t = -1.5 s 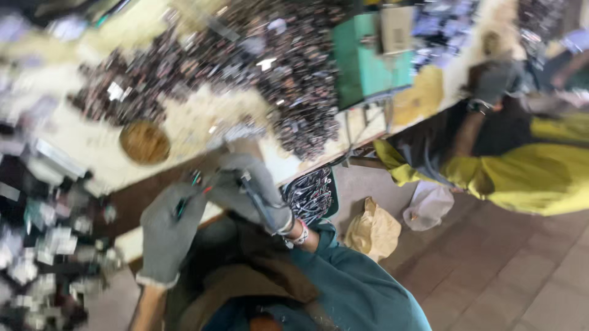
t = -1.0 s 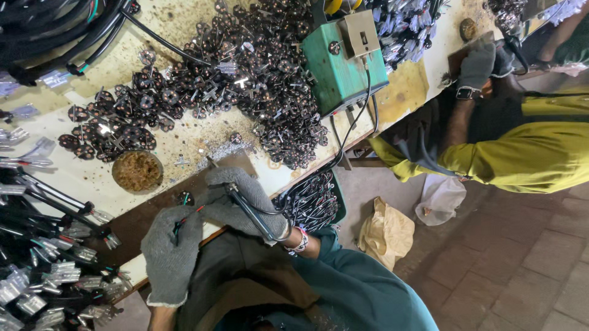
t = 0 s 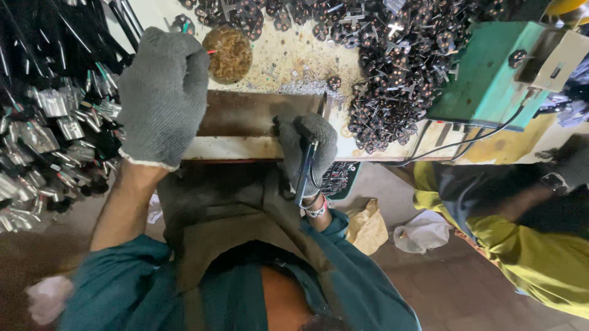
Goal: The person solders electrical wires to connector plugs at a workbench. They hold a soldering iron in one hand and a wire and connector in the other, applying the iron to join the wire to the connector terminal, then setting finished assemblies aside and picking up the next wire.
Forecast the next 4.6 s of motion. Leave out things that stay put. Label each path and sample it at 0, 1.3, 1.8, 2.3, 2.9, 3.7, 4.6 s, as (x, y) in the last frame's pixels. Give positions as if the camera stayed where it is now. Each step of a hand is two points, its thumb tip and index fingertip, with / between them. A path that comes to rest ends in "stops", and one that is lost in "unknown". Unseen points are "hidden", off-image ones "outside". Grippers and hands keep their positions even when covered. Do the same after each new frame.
blue-handled soldering iron: (311, 152) (265, 104) (265, 101) (280, 101) (261, 117) (262, 116) (257, 109)
black cable with red and green wires: (195, 48) (226, 75) (229, 69) (224, 67) (222, 45) (220, 43) (220, 28)
left hand: (200, 59)/(194, 61) (215, 79)/(219, 63) (224, 73)/(217, 68) (217, 69)/(211, 66) (219, 63)/(212, 51) (220, 51)/(214, 41) (219, 43)/(211, 35)
right hand: (282, 127)/(297, 122) (242, 79)/(251, 66) (233, 85)/(240, 64) (249, 90)/(255, 76) (241, 107)/(245, 90) (244, 102)/(244, 86) (243, 99)/(242, 79)

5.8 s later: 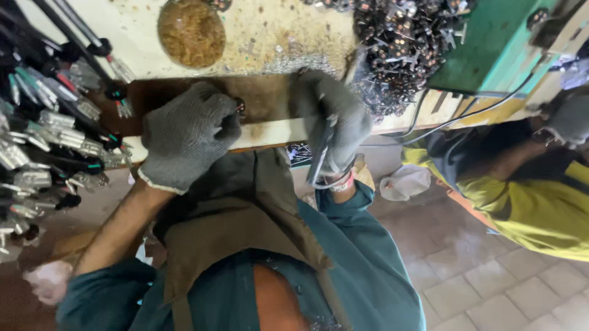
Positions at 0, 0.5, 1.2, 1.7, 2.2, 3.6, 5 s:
blue-handled soldering iron: (331, 124) (256, 146) (317, 143) (338, 152) (370, 148) (322, 149) (299, 161)
black cable with red and green wires: (235, 109) (232, 109) (258, 119) (240, 158) hidden hidden hidden
small round black connector: hidden (267, 93) (277, 86) stops
left hand: (234, 113)/(231, 110) (231, 113)/(223, 112) (255, 118)/(248, 121) (229, 170)/(227, 155) (415, 225)/(462, 203) (18, 144)/(0, 100) (237, 175)/(232, 159)
right hand: (303, 79)/(320, 73) (256, 134)/(249, 118) (284, 129)/(292, 121) (309, 130)/(335, 121) (351, 116)/(372, 104) (306, 129)/(313, 122) (260, 157)/(289, 138)

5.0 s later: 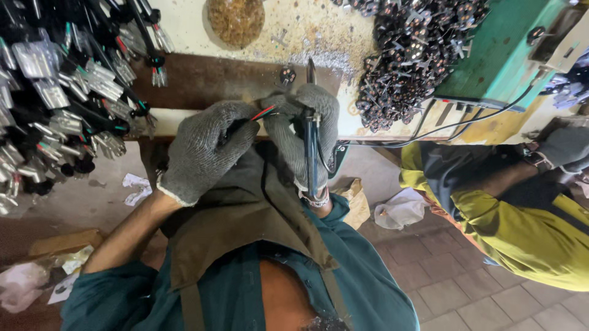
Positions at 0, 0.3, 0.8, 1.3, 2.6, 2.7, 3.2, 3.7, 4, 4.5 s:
blue-handled soldering iron: (310, 127) (311, 130) (314, 131) (292, 140) (334, 110) (337, 103) (313, 103) (306, 139) (303, 137) (296, 131)
black cable with red and green wires: (247, 120) (248, 128) (256, 107) (242, 121) (237, 86) (204, 48) (229, 72) (249, 90) stops
small round black connector: (287, 75) (287, 75) (287, 75) (287, 75) (287, 75) (287, 75) (275, 85) (260, 88) stops
left hand: (251, 132)/(248, 115) (254, 136)/(252, 123) (248, 114)/(245, 101) (249, 128)/(246, 116) (259, 82)/(253, 75) (222, 40)/(223, 43) (254, 67)/(245, 60) (258, 91)/(254, 81) stops
right hand: (273, 122)/(304, 100) (271, 124)/(303, 103) (276, 126)/(303, 111) (254, 122)/(272, 105) (294, 89)/(330, 75) (305, 73)/(334, 64) (289, 77)/(308, 66) (293, 124)/(292, 107) (288, 121)/(291, 111) (277, 115)/(284, 105)

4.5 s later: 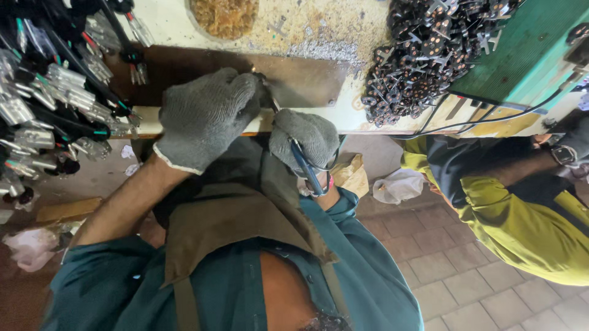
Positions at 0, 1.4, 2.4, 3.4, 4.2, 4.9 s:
blue-handled soldering iron: (294, 145) (293, 142) (324, 134) (307, 155) (318, 150) (323, 141)
black cable with red and green wires: (248, 99) (247, 99) (259, 116) (243, 127) (261, 121) (229, 114)
small round black connector: (260, 80) (259, 79) (264, 92) (269, 88) (257, 86) (228, 69)
left hand: (256, 103)/(251, 89) (256, 106)/(251, 82) (269, 123)/(267, 105) (244, 129)/(242, 108) (266, 129)/(265, 125) (254, 109)/(247, 107)
right hand: (276, 126)/(282, 117) (274, 122)/(278, 113) (297, 117)/(318, 104) (263, 133)/(278, 129) (273, 127)/(292, 126) (285, 110)/(307, 107)

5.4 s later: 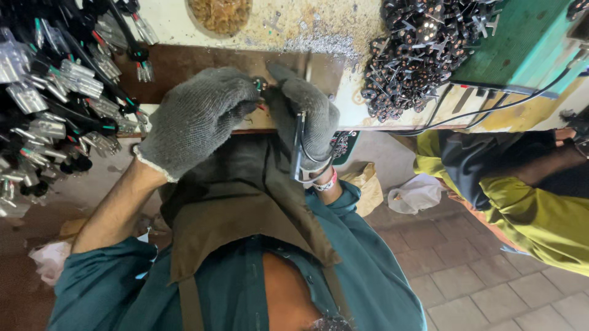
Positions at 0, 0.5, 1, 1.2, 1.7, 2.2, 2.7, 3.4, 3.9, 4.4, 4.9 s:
blue-handled soldering iron: (302, 120) (297, 114) (296, 117) (308, 141) (294, 138) (295, 140) (291, 138) (292, 138) (346, 105) (319, 99) (332, 132)
black cable with red and green wires: (248, 103) (257, 85) (256, 87) (255, 89) (255, 78) (254, 81) (251, 81) (254, 76) (256, 83) (252, 80) (264, 98)
small round black connector: (260, 85) (261, 79) (260, 84) (259, 83) (257, 73) (258, 75) (257, 73) (258, 72) (259, 79) (256, 76) (269, 95)
left hand: (252, 106)/(249, 91) (253, 92)/(249, 83) (251, 97)/(245, 86) (250, 89)/(243, 83) (254, 86)/(243, 80) (253, 99)/(248, 83) (251, 98)/(246, 81) (251, 92)/(247, 77) (254, 94)/(249, 86) (252, 92)/(249, 79) (262, 105)/(260, 99)
right hand: (267, 93)/(287, 89) (261, 96)/(276, 80) (260, 98)/(277, 84) (280, 121)/(290, 98) (274, 125)/(280, 110) (274, 124)/(280, 112) (272, 124)/(277, 113) (273, 121)/(277, 110) (309, 83)/(326, 73) (308, 81)/(313, 58) (310, 109)/(322, 99)

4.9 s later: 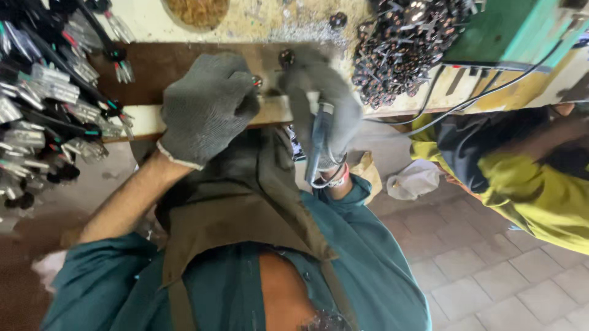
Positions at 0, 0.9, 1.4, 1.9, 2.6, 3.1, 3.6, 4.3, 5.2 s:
blue-handled soldering iron: (324, 115) (337, 110) (343, 94) (331, 107) (317, 139) (303, 126) (302, 137) (313, 121) (316, 88)
black cable with red and green wires: hidden hidden hidden hidden (244, 137) (228, 108) (229, 130) (235, 130) (156, 18)
right hand: (300, 93)/(311, 81) (315, 85)/(341, 80) (320, 70)/(344, 62) (303, 87)/(321, 82) (268, 115)/(276, 112) (270, 101)/(276, 93) (247, 129)/(251, 123) (262, 128)/(286, 106) (274, 63)/(310, 50)

